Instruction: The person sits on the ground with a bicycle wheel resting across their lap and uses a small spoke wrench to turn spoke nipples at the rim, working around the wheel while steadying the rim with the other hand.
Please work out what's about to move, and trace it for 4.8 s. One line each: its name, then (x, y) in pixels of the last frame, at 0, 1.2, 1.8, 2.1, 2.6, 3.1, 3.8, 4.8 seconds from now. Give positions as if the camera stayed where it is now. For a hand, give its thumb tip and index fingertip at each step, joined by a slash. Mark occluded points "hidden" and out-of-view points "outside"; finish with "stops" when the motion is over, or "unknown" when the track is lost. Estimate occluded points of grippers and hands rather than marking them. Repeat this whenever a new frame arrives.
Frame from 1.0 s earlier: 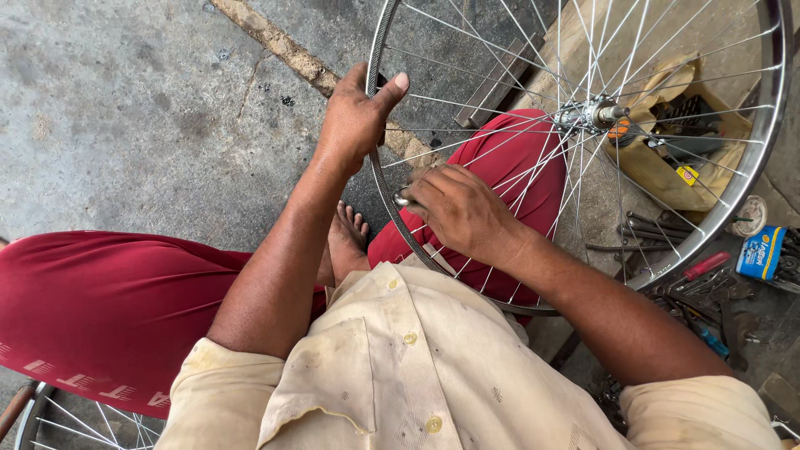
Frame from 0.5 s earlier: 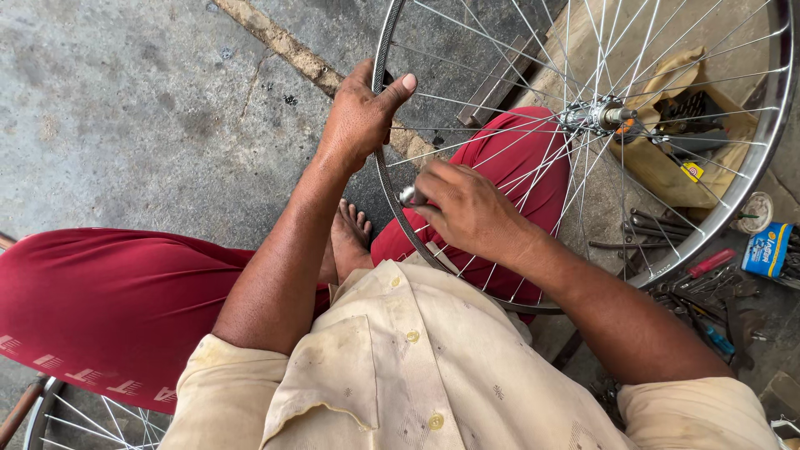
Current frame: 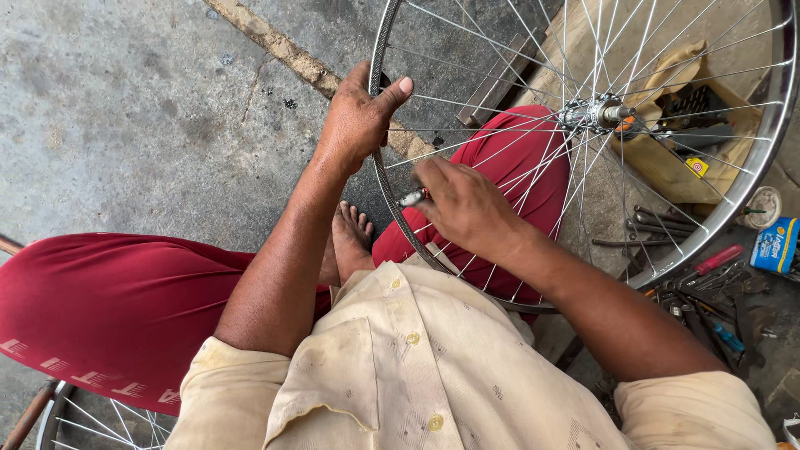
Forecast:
left hand: (413, 80)/(390, 80) (410, 86)/(383, 80) (414, 81)/(385, 75) (411, 83)/(386, 75) (412, 82)/(382, 67) (408, 82)/(380, 78) (411, 83)/(386, 83) (410, 82)/(374, 68)
right hand: (420, 213)/(419, 182) (413, 190)/(411, 183) (414, 195)/(411, 182) (416, 215)/(407, 186) (414, 199)/(407, 185) (408, 192)/(407, 186) (405, 200)/(404, 190) (411, 200)/(410, 192)

